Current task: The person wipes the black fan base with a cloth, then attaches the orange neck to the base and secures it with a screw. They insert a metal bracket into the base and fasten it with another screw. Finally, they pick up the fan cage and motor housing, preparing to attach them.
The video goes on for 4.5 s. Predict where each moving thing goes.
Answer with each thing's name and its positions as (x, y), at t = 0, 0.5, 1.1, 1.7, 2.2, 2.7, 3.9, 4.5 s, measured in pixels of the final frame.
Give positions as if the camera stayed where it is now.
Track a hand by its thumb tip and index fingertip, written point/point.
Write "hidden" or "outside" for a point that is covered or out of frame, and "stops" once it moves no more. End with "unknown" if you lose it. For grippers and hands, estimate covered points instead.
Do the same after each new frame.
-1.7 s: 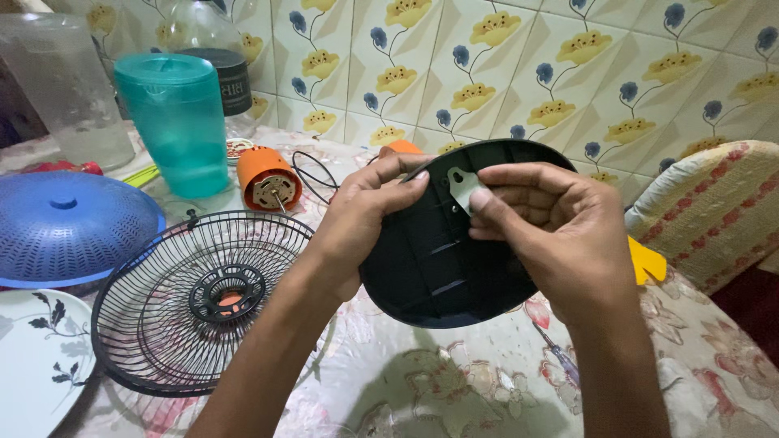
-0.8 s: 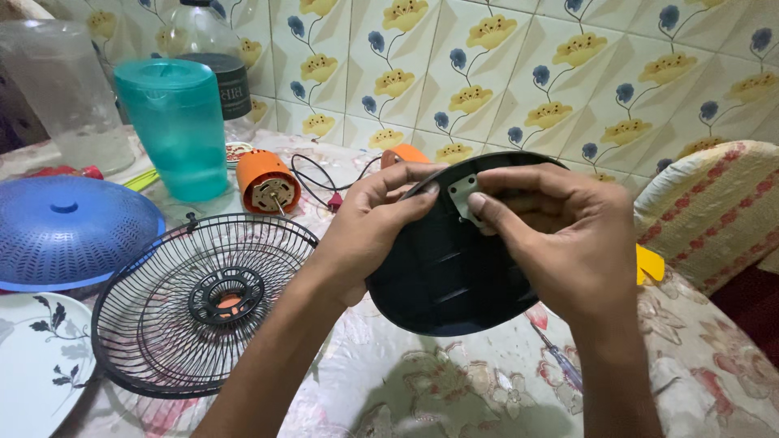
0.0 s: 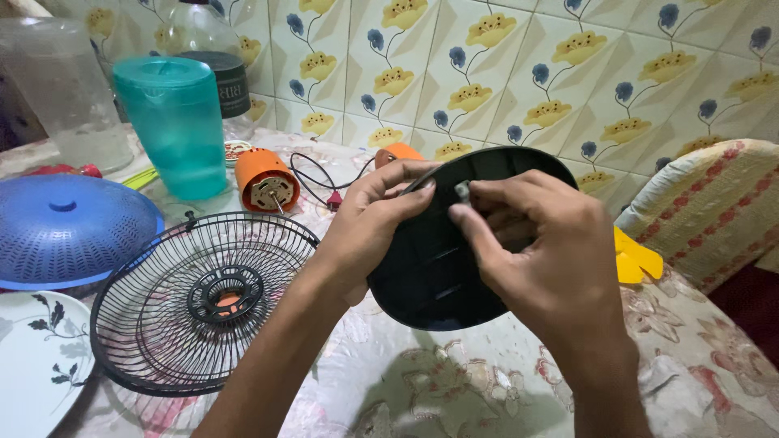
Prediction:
metal bracket: (464, 191) (464, 200) (454, 198) (453, 204) stops
left hand: (428, 188)/(447, 173) (433, 187)/(453, 170) (431, 192)/(446, 177) (438, 196)/(434, 182) (439, 196)/(434, 183) (438, 195)/(432, 187) (427, 189)/(423, 184) (432, 193)/(428, 189)
right hand: (464, 215)/(477, 187) (479, 201)/(482, 186) (469, 196)/(474, 193) (466, 202)/(469, 198) (466, 199)/(469, 195) (466, 199)/(469, 195) (560, 265)/(549, 252) (504, 281)/(506, 256)

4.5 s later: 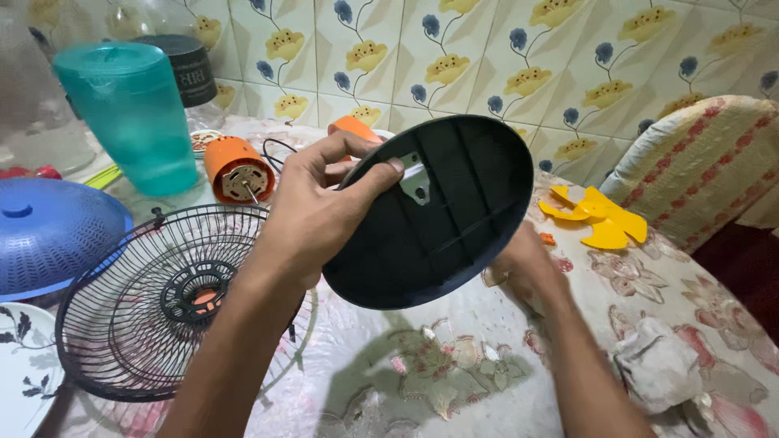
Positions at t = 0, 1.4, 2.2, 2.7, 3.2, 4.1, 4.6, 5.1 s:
black fan base with orange neck: (431, 213) (408, 224) (409, 224) (410, 221) (411, 223) (409, 223) (400, 216) (413, 222)
left hand: (396, 168)/(392, 165) (403, 179)/(392, 172) (403, 183)/(393, 172) (401, 185)/(389, 171) (406, 183)/(395, 166) (403, 179)/(399, 164) (380, 162)/(384, 156) (398, 171)/(397, 173)
right hand: (487, 255)/(488, 229) (428, 172)/(432, 160) (429, 176)/(436, 165) (426, 177)/(427, 160) (427, 172)/(434, 160) (421, 166)/(429, 159) (401, 196)/(412, 152) (426, 168)/(430, 155)

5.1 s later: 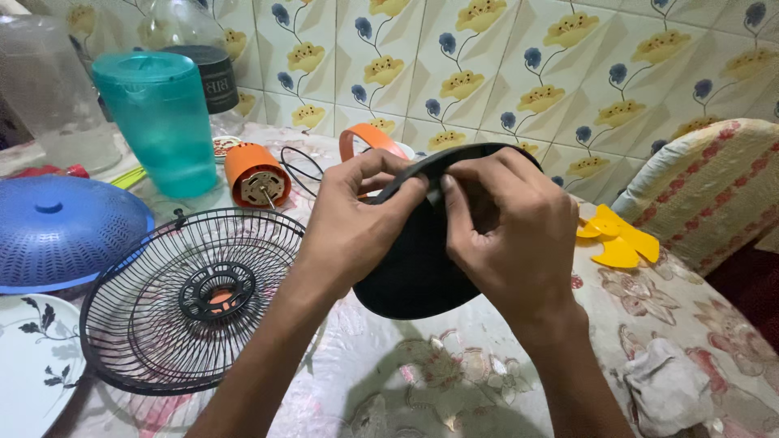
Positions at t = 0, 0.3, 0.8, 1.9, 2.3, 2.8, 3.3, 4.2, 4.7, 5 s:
black fan base with orange neck: (432, 234) (421, 231) (434, 202) (452, 210) (437, 225) (442, 227) (440, 227) (433, 230) (430, 231) (426, 227)
metal bracket: (433, 195) (424, 185) (412, 173) (427, 181) (431, 191) hidden hidden hidden hidden hidden
left hand: (420, 184)/(418, 186) (414, 182)/(410, 179) (386, 161)/(386, 159) (398, 168)/(402, 169) (409, 177)/(413, 177) (414, 177)/(421, 177) (413, 177)/(417, 178) (409, 186)/(426, 179) (410, 183)/(424, 176) (407, 179)/(420, 172)
right hand: (448, 182)/(453, 170) (435, 179)/(449, 178) (516, 234)/(517, 231) (593, 133)/(584, 123) (440, 187)/(437, 167) (437, 180)/(428, 166) (432, 190)/(430, 175) (431, 184)/(445, 174) (433, 182)/(449, 186) (428, 180)/(436, 178)

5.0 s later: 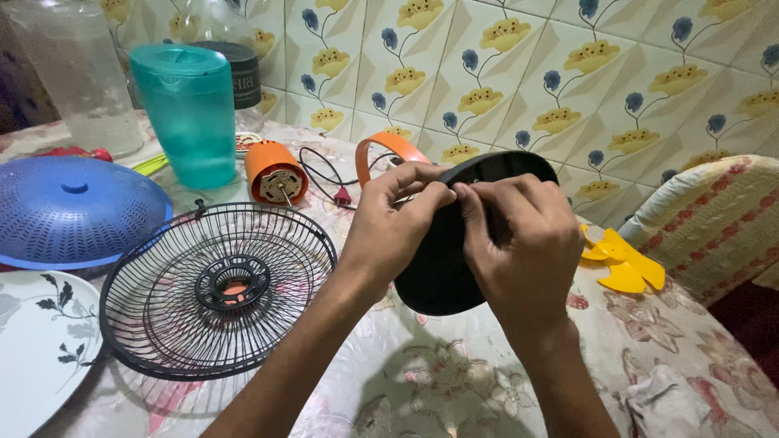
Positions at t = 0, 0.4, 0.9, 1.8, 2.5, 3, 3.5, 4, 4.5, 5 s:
black fan base with orange neck: (458, 236) (460, 241) (461, 240) (459, 240) (456, 240) (465, 232) (475, 237) (472, 231) (469, 244) (469, 243)
small screwdriver: (570, 363) (570, 363) (570, 363) (570, 363) (570, 363) (570, 363) (570, 363) (546, 303) (519, 235) (519, 231)
left hand: (444, 188)/(456, 182) (451, 197)/(460, 190) (455, 192)/(458, 186) (456, 193)/(458, 190) (457, 196)/(462, 192) (446, 183)/(451, 179) (460, 199)/(447, 181) (445, 197)/(444, 174) (449, 209)/(460, 183) (450, 209)/(461, 182)
right hand: (467, 191)/(475, 190) (471, 196)/(485, 196) (470, 200)/(483, 196) (472, 199)/(481, 191) (476, 199)/(483, 197) (500, 201)/(510, 183) (562, 347)/(568, 327) (591, 325)/(582, 326) (511, 244)/(515, 221) (518, 242)/(517, 217)

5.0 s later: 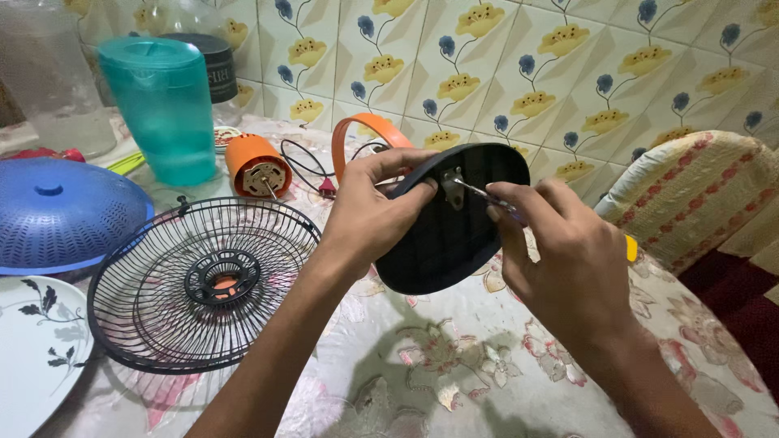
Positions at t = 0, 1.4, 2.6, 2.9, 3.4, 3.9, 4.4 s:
black fan base with orange neck: (450, 219) (460, 225) (469, 207) (472, 208) (472, 212) (463, 214) (454, 213)
metal bracket: (453, 187) (466, 206) (468, 212) (471, 214) (471, 214) (464, 183) (457, 176)
small screwdriver: (497, 202) (489, 211) (491, 208) (497, 218) (489, 212) (554, 211) (522, 176)
left hand: (430, 187)/(440, 160) (444, 205)/(455, 170) (454, 213)/(467, 181) (460, 213)/(470, 176) (458, 210)/(470, 179) (439, 186)/(455, 150) (432, 179)/(442, 146)
right hand: (496, 213)/(494, 190) (496, 215)/(487, 239) (500, 225)/(506, 215) (504, 210)/(482, 234) (494, 224)/(498, 218) (545, 219)/(533, 201) (529, 196)/(528, 169)

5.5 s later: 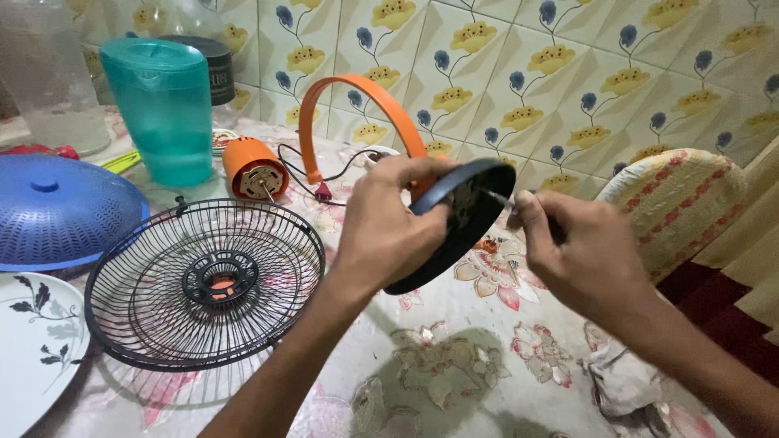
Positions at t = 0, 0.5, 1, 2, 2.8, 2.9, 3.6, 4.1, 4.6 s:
black fan base with orange neck: (453, 223) (467, 205) (473, 211) (468, 228) (467, 233) (467, 233) (468, 230) (458, 218) (479, 215)
metal bracket: (463, 203) hidden hidden (470, 206) (473, 206) (475, 206) (471, 212) (452, 187) (461, 183)
small screwdriver: (516, 207) (504, 220) (507, 220) (522, 222) (511, 219) (505, 215) (528, 226) (523, 330) (534, 338)
left hand: (438, 202)/(451, 168) (449, 223)/(468, 185) (457, 221)/(473, 187) (446, 207)/(463, 166) (453, 202)/(469, 171) (452, 204)/(465, 174) (445, 217)/(462, 179) (430, 183)/(435, 157) (438, 177)/(437, 162)
right hand: (516, 212)/(519, 228) (507, 224)/(516, 226) (509, 223)/(515, 242) (517, 226)/(518, 216) (508, 236)/(504, 206) (512, 235)/(504, 208) (529, 243)/(528, 226) (517, 334)/(520, 324) (587, 232)/(591, 235)

